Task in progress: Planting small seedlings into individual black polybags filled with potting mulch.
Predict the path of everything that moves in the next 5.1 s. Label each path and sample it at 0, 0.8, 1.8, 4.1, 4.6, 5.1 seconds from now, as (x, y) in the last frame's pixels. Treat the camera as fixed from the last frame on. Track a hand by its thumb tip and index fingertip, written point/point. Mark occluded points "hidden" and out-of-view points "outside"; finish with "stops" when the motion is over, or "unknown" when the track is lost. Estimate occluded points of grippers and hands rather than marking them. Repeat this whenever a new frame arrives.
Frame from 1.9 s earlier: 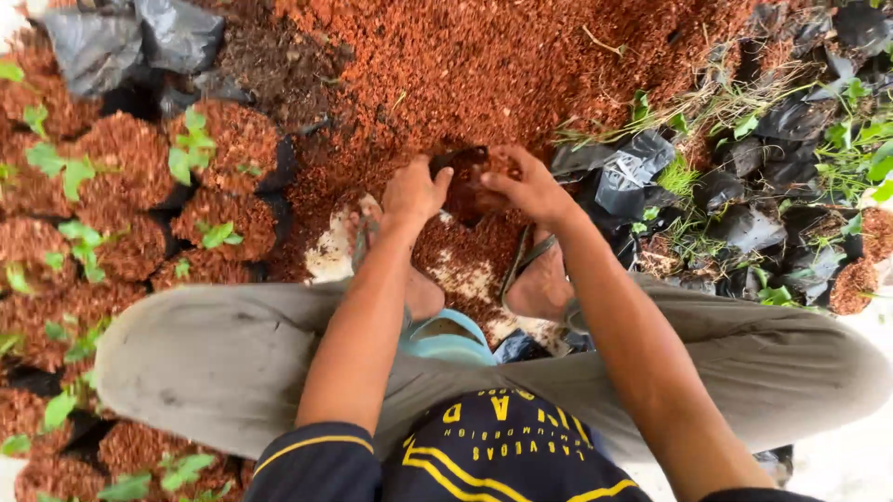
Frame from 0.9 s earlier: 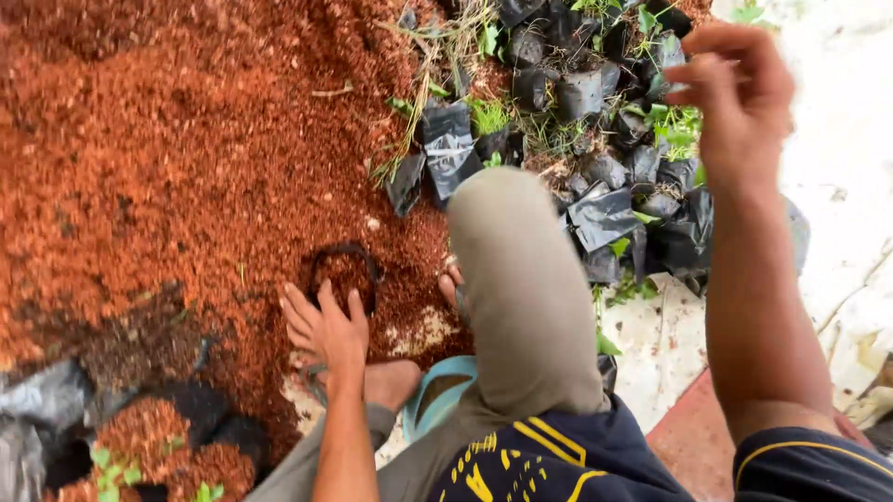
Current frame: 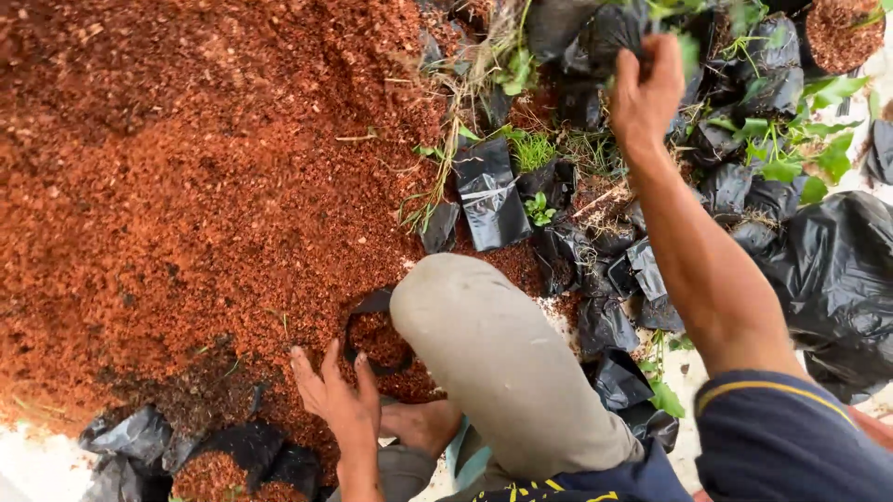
black polybag filled with mulch: (377, 335) (377, 335) (377, 335) (377, 335) (377, 335) (425, 288)
green leafy seedling: (667, 17) (274, 305) (361, 302) hidden (405, 269) (425, 278)
small black nursery bag with a grass weed: (610, 39) outside outside outside stops
left hand: (361, 362)/(336, 342) (246, 343)/(299, 300) (250, 345)/(291, 317) (310, 320)/(206, 350) (406, 333)/(382, 295) (430, 303)/(416, 289)
right hand: (630, 52)/(638, 50) (319, 370)/(311, 353) (309, 362)/(321, 356) unknown

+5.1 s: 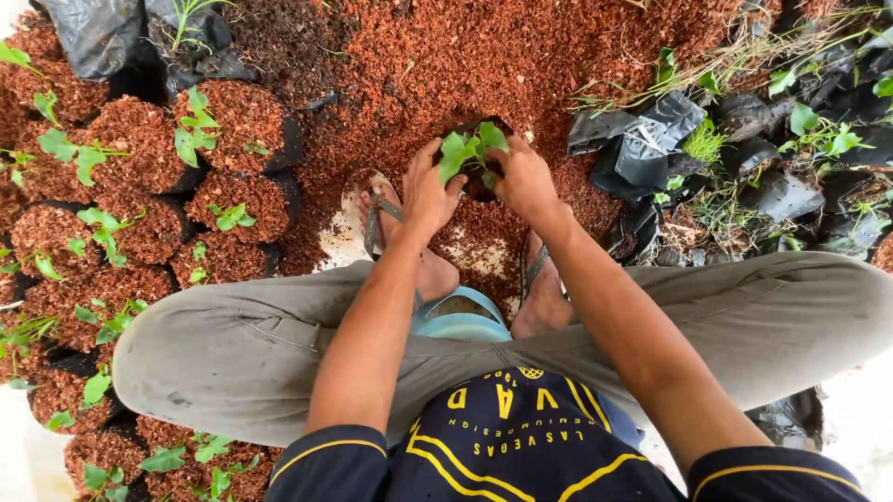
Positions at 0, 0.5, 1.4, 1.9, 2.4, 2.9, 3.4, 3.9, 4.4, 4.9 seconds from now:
black polybag filled with mulch: (476, 158) (474, 150) (477, 156) (475, 147) (493, 134) (481, 155) (500, 170) (492, 171) (483, 167) (480, 165)
green leafy seedling: (470, 151) (492, 173) (463, 197) (458, 198) (472, 208) (477, 190) (461, 197) (455, 176) stops
left hand: (462, 176)/(454, 155) (458, 179)/(460, 159) (461, 174)/(454, 141) (461, 173)/(452, 138) (451, 203)/(472, 185) (448, 196)/(454, 190) (446, 181)/(445, 155) (448, 198)/(441, 151) (438, 187)/(425, 171) (453, 198)/(434, 171)
right hand: (490, 173)/(490, 164) (501, 153)/(495, 149) (480, 192)/(481, 169) (493, 178)/(484, 169) unknown

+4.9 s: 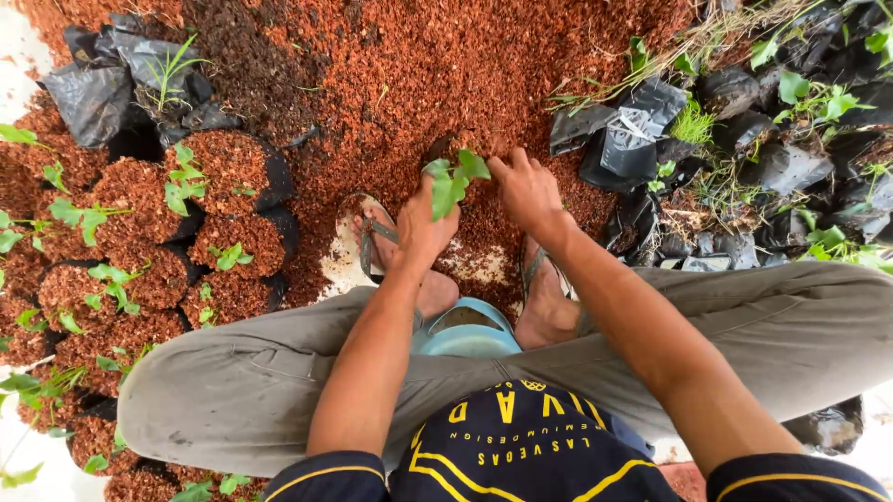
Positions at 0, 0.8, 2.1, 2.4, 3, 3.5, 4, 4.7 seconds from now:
black polybag filled with mulch: (462, 165) (469, 167) (455, 183) (457, 190) (477, 188) (470, 184) (473, 189) (484, 190)
green leafy seedling: (453, 179) (453, 187) (498, 227) (510, 218) (503, 221) (488, 221) (489, 209) (497, 210)
left hand: (453, 203)/(433, 178) (463, 208)/(456, 217) (479, 235)/(469, 191) (491, 240)/(491, 194) (459, 223)/(453, 182) (456, 211)/(444, 194) (445, 195)/(437, 198) (460, 220)/(441, 184)
right hand: (518, 175)/(496, 167) (504, 213)/(497, 206) (445, 141)/(426, 117) (417, 154)/(405, 137) (504, 185)/(490, 160) (501, 197)/(513, 188) (495, 195)/(504, 192) (517, 202)/(521, 184)

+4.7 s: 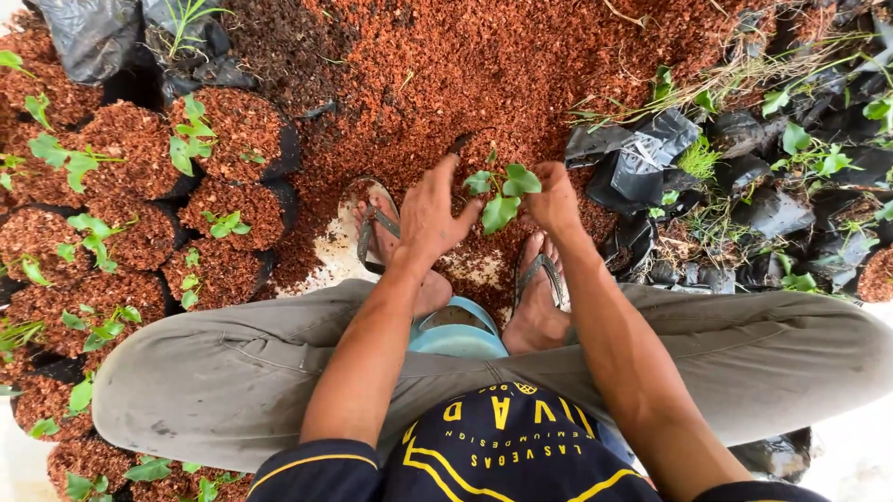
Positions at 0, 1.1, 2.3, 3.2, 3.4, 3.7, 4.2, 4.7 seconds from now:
black polybag filled with mulch: (491, 170) (469, 171) (490, 202) (466, 186) (472, 180) (475, 189) (467, 192) (474, 184)
green leafy seedling: (502, 191) (477, 175) (504, 234) (480, 204) (482, 197) (488, 207) (471, 220) (484, 202)
left hand: (466, 198)/(449, 160) (458, 180)/(445, 164) (439, 201)/(436, 181) (451, 207)/(448, 172) (446, 183)/(430, 154) (457, 172)/(452, 172) (446, 171)/(448, 173) (450, 175)/(445, 169)
right hand: (520, 185)/(526, 167) (496, 191)/(497, 171) (493, 159)/(492, 136) (501, 168)/(484, 156) (491, 166)/(492, 140) (479, 171)/(488, 155) (463, 173)/(477, 153) (480, 178)/(497, 164)

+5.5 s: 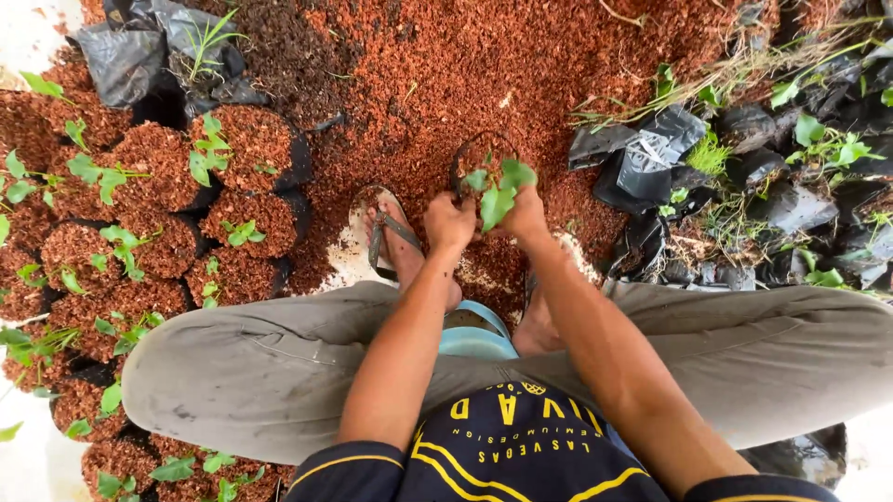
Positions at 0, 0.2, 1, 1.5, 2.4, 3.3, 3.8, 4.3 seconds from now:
black polybag filled with mulch: (486, 169) (487, 161) (484, 162) (473, 168) (480, 159) (513, 176) (491, 170) (493, 171)
green leafy seedling: (498, 188) (502, 175) (511, 177) (467, 171) (493, 164) (512, 191) (512, 191) (487, 185)
left hand: (469, 197)/(460, 202) (469, 200)/(465, 207) (475, 198)/(451, 178) (476, 178)/(464, 171) (469, 182)/(436, 159) (460, 181)/(446, 169) (459, 170)/(458, 129) (465, 194)/(462, 155)
right hand: (497, 184)/(511, 169) (496, 191)/(510, 175) (514, 168)/(512, 164) (532, 168)/(528, 114) (484, 196)/(497, 166) (488, 118)/(482, 86) (487, 148)/(468, 140) (524, 184)/(509, 151)

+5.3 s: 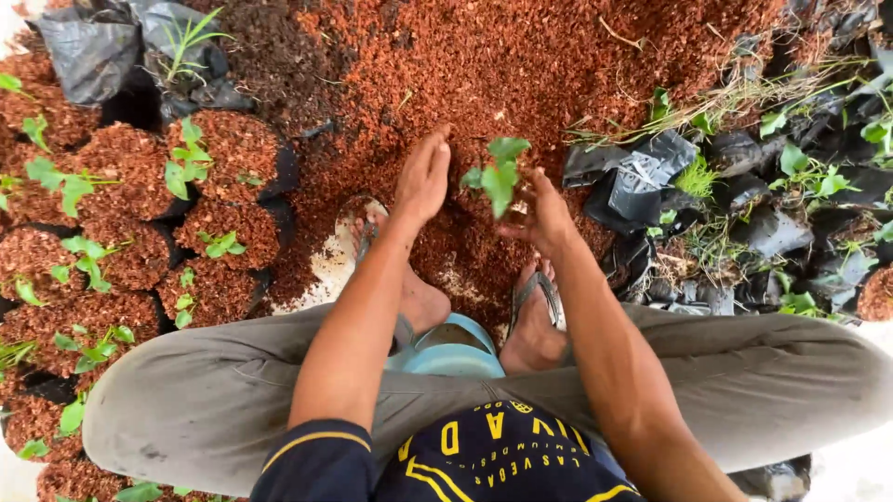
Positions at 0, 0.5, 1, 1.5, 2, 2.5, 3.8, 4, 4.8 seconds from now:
black polybag filled with mulch: (484, 181) (485, 186) (487, 182) (491, 180) (483, 119) (290, 224) (303, 375) (296, 379) (292, 369)
green leafy seedling: (498, 173) (497, 189) (506, 194) (505, 181) (476, 111) hidden (269, 402) (258, 402) (259, 383)
left hand: (446, 140)/(453, 135) (463, 133)/(473, 140) (441, 119)/(450, 120) (447, 132)/(469, 149) (423, 112)/(432, 100) (358, 237)/(172, 237) (320, 367)/(301, 393) (313, 406)/(310, 419) (298, 392)/(298, 384)
right hand: (523, 158)/(522, 166) (520, 164)/(506, 178) (528, 163)/(506, 177) (526, 145)/(508, 167) (495, 114)/(480, 97) unknown

